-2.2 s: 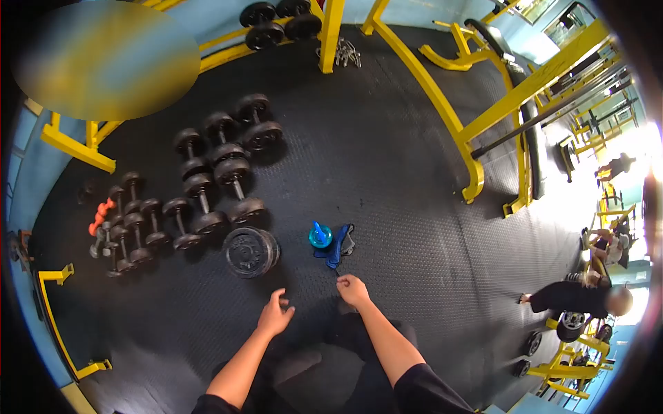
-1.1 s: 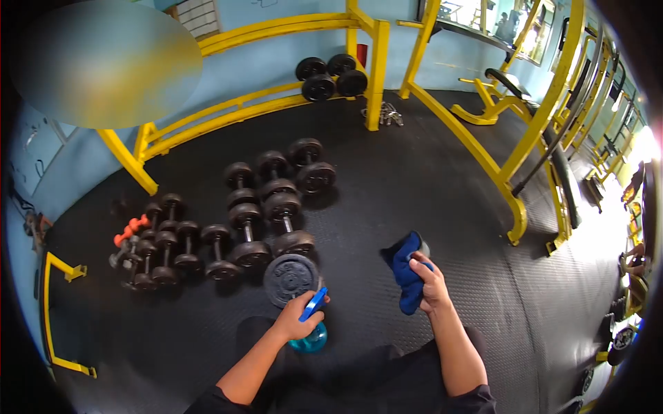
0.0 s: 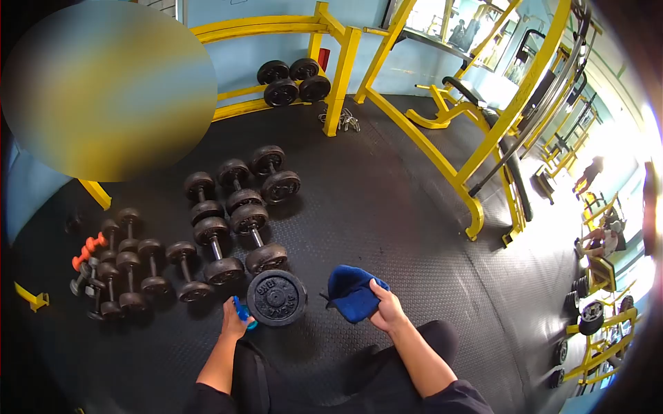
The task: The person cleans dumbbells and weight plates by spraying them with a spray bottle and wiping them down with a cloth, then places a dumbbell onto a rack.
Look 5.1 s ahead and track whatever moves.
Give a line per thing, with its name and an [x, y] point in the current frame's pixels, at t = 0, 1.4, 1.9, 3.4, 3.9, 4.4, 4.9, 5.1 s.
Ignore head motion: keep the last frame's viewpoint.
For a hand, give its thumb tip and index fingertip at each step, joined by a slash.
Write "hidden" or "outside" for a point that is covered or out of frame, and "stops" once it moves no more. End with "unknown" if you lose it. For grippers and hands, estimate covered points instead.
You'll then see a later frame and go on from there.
blue and gray cloth: [354, 293] [277, 288] [280, 292] [286, 273] [260, 295] [284, 300] [324, 305] [339, 299]
left hand: [251, 319]/[231, 296] [244, 293]/[250, 286] [239, 293]/[249, 286] [231, 299]/[237, 291] [225, 323]/[225, 313] [244, 319]/[240, 310] [249, 291]/[245, 286] [252, 291]/[251, 286]
right hand: [370, 281]/[355, 280] [252, 318]/[256, 295] [280, 344]/[270, 321] [245, 279]/[258, 275] [274, 339]/[267, 329] [313, 313]/[297, 311] [331, 304]/[321, 302] [350, 303]/[342, 301]

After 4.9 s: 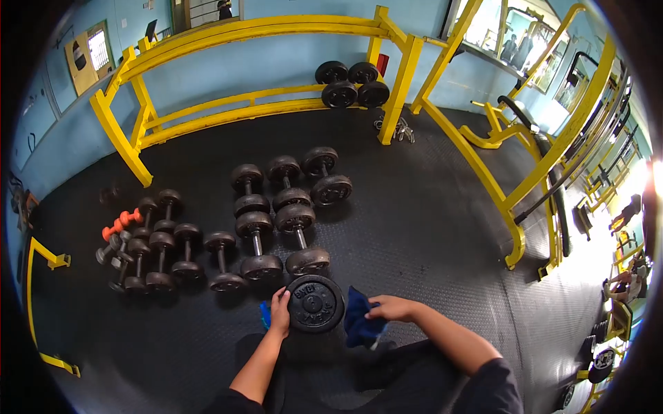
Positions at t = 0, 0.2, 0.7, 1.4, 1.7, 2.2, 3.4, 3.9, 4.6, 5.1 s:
blue spray bottle: [266, 314] [266, 314] [266, 314] [266, 314] [266, 314] [266, 314] [274, 321] [275, 316] [288, 363] [289, 318]
blue and gray cloth: [363, 319] [379, 318] [384, 342] [409, 320] [372, 300] [370, 300] [392, 304] [394, 275] [400, 272] [410, 290]
large black dumbbell: [314, 304] [313, 305] [357, 288] [382, 286] [374, 288] [373, 290] [343, 314] stops
left hand: [286, 293]/[283, 287] [289, 292]/[289, 287] [351, 293]/[344, 273] [406, 288]/[405, 274] [352, 282]/[350, 275] [335, 277]/[346, 284] [281, 335]/[266, 322] [281, 312]/[270, 293] [313, 362]/[313, 350] [297, 325]/[283, 300]
right hand: [370, 318]/[359, 315] [390, 321]/[381, 317] [403, 338]/[397, 337] [411, 322]/[406, 320] [355, 311]/[367, 302] [349, 312]/[367, 305] [390, 290]/[388, 284] [410, 262]/[404, 276] [417, 250]/[411, 269] [420, 269]/[406, 283]

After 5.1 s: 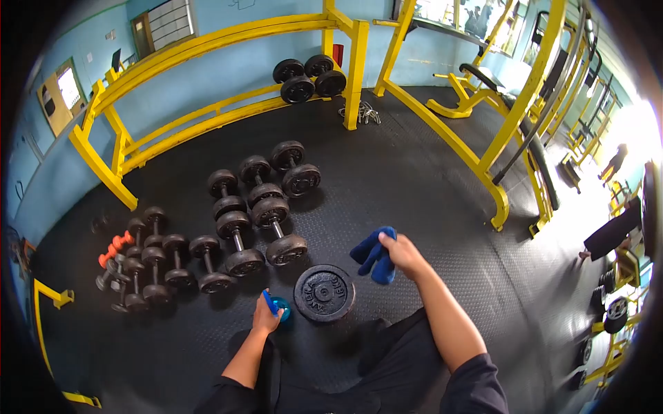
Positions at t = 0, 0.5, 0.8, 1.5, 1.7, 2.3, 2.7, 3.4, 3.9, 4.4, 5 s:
blue and gray cloth: [375, 256] [342, 285] [340, 283] [324, 290] [320, 288] [333, 295] [335, 299] [313, 283] [335, 291] [370, 289] [394, 282]
left hand: [282, 311]/[265, 289] [289, 316]/[252, 294] [291, 310]/[266, 292] [285, 310]/[269, 296] [286, 305]/[270, 293] [283, 303]/[271, 293] [281, 308]/[268, 297] [275, 308]/[260, 297] [294, 311]/[277, 297] [326, 330]/[311, 300] [321, 305]/[339, 292]
right hand: [381, 233]/[370, 250] [326, 315]/[340, 291] [298, 303]/[316, 276] [325, 344]/[318, 316] [301, 332]/[292, 305] [315, 309]/[340, 285] [338, 269]/[347, 271] [290, 311]/[288, 298] [346, 320]/[346, 290] [365, 281]/[370, 282] [394, 275]/[394, 275]

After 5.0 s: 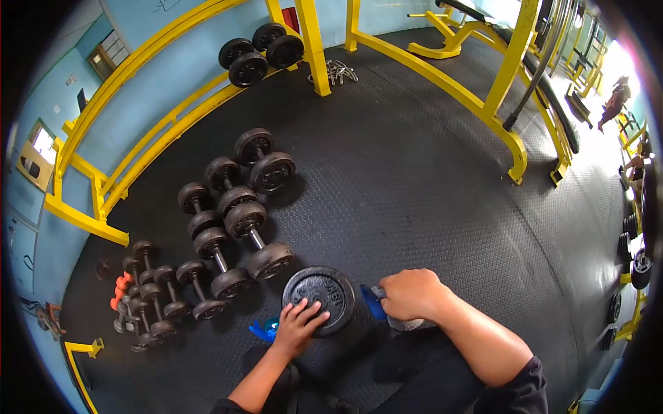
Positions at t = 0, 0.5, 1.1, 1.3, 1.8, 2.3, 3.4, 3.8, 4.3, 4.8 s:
blue and gray cloth: [390, 308] [376, 303] [388, 301] [448, 252] [387, 259] [384, 261] [402, 306] [323, 281] [327, 272] [366, 307]
large black dumbbell: [318, 301] [341, 269] [357, 277] stops
left hand: [311, 330]/[328, 316] [355, 255]/[366, 242] [405, 286]/[406, 270] [339, 287]/[324, 268] [325, 285]/[315, 276] [328, 289]/[318, 280] [313, 287]/[313, 276] [304, 299]/[324, 286] [310, 292]/[325, 286] [310, 271]/[316, 269]
right hand: [387, 301]/[390, 296] [388, 300]/[394, 296] [418, 291]/[421, 292] [479, 268]/[477, 267] [378, 272]/[386, 260] [361, 255]/[368, 257] [407, 308]/[402, 302] [320, 296]/[314, 273] [320, 286]/[321, 264] [360, 325]/[360, 324]

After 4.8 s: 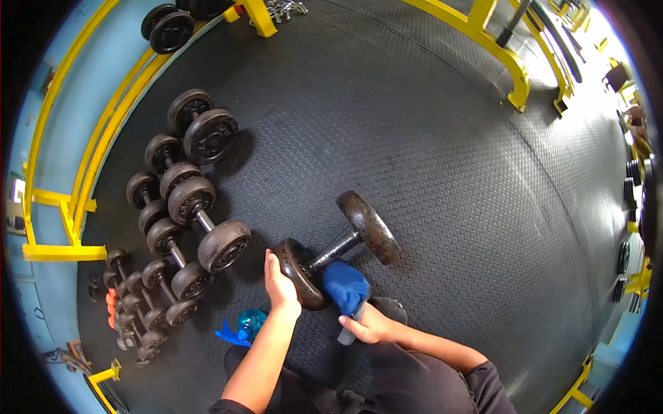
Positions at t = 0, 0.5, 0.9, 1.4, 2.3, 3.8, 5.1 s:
blue and gray cloth: [346, 292] [306, 267] [311, 263] [320, 253] [368, 224] [396, 239] [338, 249]
large black dumbbell: [336, 249] [345, 259] [330, 245] [332, 248] [330, 256] [331, 253] [337, 252]
left hand: [265, 255]/[276, 248] [279, 284]/[280, 264] [260, 242]/[274, 237] [262, 247]/[271, 242] [279, 265]/[279, 259] [277, 257]/[277, 254] [280, 262]/[281, 257]
right hand: [341, 319]/[342, 314] [275, 247]/[281, 248] [317, 294]/[306, 279] [306, 270]/[306, 271] [364, 263]/[338, 226] [368, 282]/[366, 261] [326, 262]/[325, 252]

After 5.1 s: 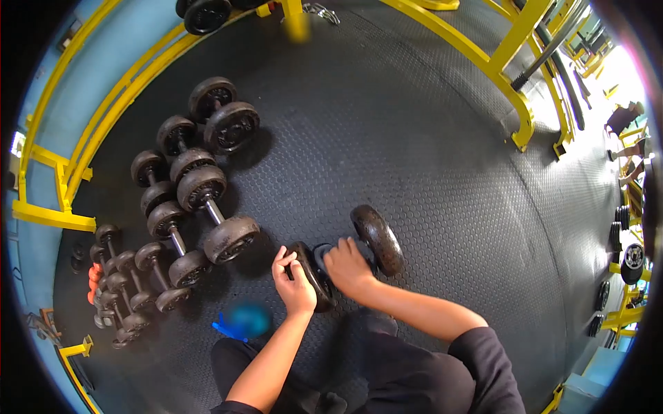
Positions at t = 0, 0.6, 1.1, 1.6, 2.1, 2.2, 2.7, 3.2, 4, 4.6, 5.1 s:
blue and gray cloth: [340, 257] [343, 313] [305, 313] [298, 308] stops
large black dumbbell: [345, 259] [342, 259] [342, 256] [342, 256] [350, 259] [351, 261] [233, 167] outside [169, 11] [168, 34] [170, 38]
left hand: [294, 262]/[294, 258] [298, 271]/[293, 260] [271, 325]/[263, 316] [223, 344]/[227, 315] [200, 259]/[201, 246] [195, 259]/[198, 246] unknown
right hand: [334, 268]/[333, 258] [331, 325]/[319, 304] [354, 293]/[349, 279] [346, 288]/[344, 268] [339, 273]/[338, 265] [338, 279]/[340, 273] [158, 248]/[221, 214] unknown

